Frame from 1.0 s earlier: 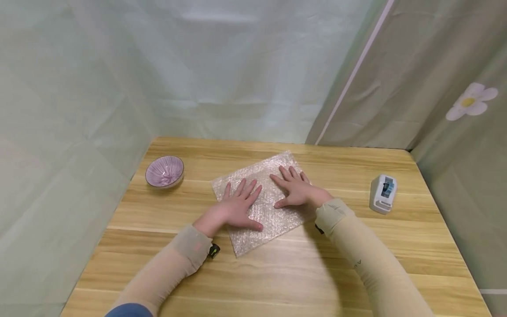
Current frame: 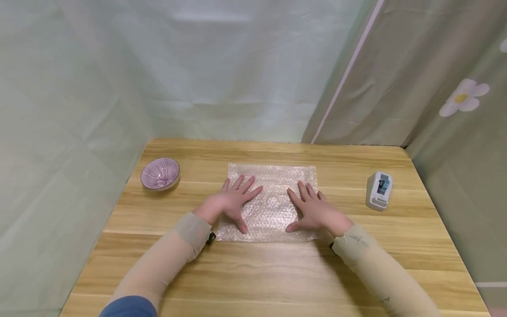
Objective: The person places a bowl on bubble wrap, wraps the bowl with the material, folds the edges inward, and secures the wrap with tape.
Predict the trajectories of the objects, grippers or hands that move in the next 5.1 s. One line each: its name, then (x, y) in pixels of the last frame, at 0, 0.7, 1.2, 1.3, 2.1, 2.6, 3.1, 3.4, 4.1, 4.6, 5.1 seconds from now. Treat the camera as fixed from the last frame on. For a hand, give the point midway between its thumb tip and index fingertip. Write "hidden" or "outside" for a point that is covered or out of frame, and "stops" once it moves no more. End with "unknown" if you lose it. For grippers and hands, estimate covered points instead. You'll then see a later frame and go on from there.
left hand: (246, 209) (239, 211) (238, 212) (239, 211) (238, 211) (238, 212) (238, 212) (237, 211) (223, 190) (164, 163) (124, 166)
right hand: (279, 209) (292, 210) stops

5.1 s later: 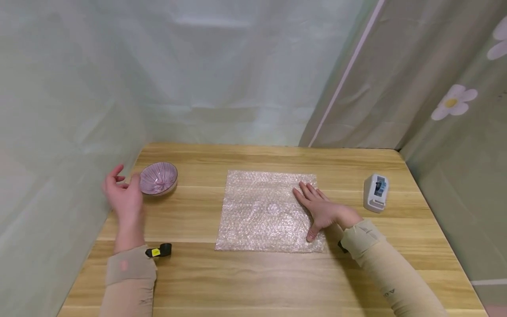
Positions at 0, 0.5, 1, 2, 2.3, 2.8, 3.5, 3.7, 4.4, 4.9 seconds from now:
purple striped bowl: (158, 179) (158, 179) (158, 179) (158, 179) (158, 179) (155, 179) (159, 178) (160, 177) (170, 174) (183, 173)
left hand: (121, 170) (130, 177) (133, 181) (135, 181) (135, 181) (133, 182) (137, 180) (138, 179) (147, 174) (161, 171)

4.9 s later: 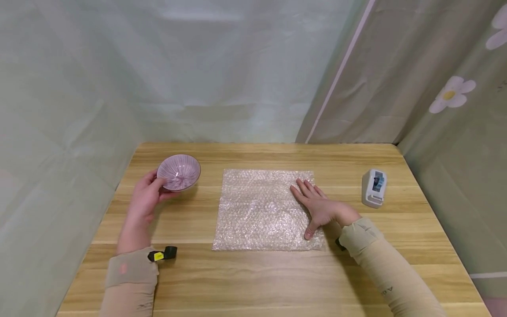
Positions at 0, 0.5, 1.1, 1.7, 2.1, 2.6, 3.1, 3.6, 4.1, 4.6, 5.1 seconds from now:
purple striped bowl: (178, 173) (196, 169) (221, 174) (239, 181) (252, 187) (269, 195) (275, 198) stops
left hand: (155, 172) (173, 170) (199, 173) (217, 179) (231, 183) (249, 190) (256, 195) stops

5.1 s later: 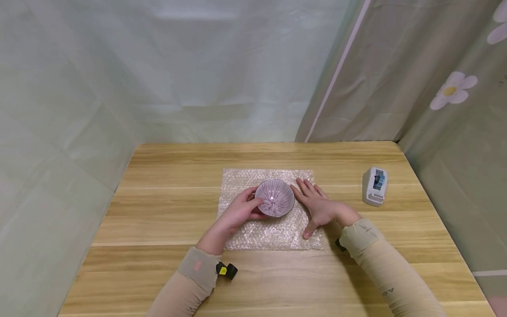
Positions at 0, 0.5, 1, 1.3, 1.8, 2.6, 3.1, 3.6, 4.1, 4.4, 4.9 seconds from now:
left hand: (254, 194) (244, 188) (244, 194) (247, 204) (249, 208) (249, 212) stops

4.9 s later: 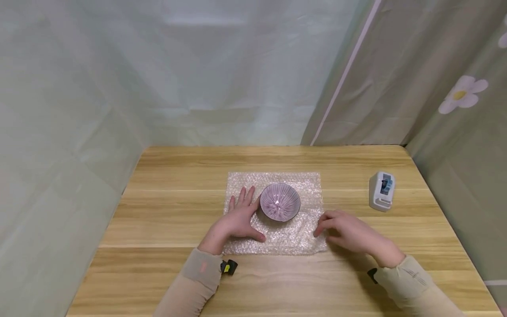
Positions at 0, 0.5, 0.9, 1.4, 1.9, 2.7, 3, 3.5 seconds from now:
right hand: (313, 239) (311, 237) (309, 237) (307, 236) (309, 234) (302, 224) (301, 214) (293, 205)

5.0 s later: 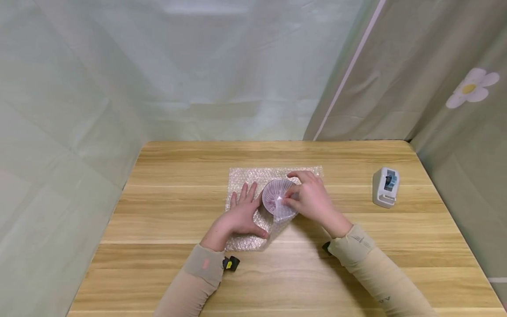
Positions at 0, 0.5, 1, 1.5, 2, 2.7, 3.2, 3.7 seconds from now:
left hand: (257, 214) (257, 213) (257, 214) (257, 207) (253, 187) (277, 214) stops
right hand: (276, 203) (277, 207) (277, 203) (272, 187) (272, 184) (274, 183) (274, 183) (279, 170)

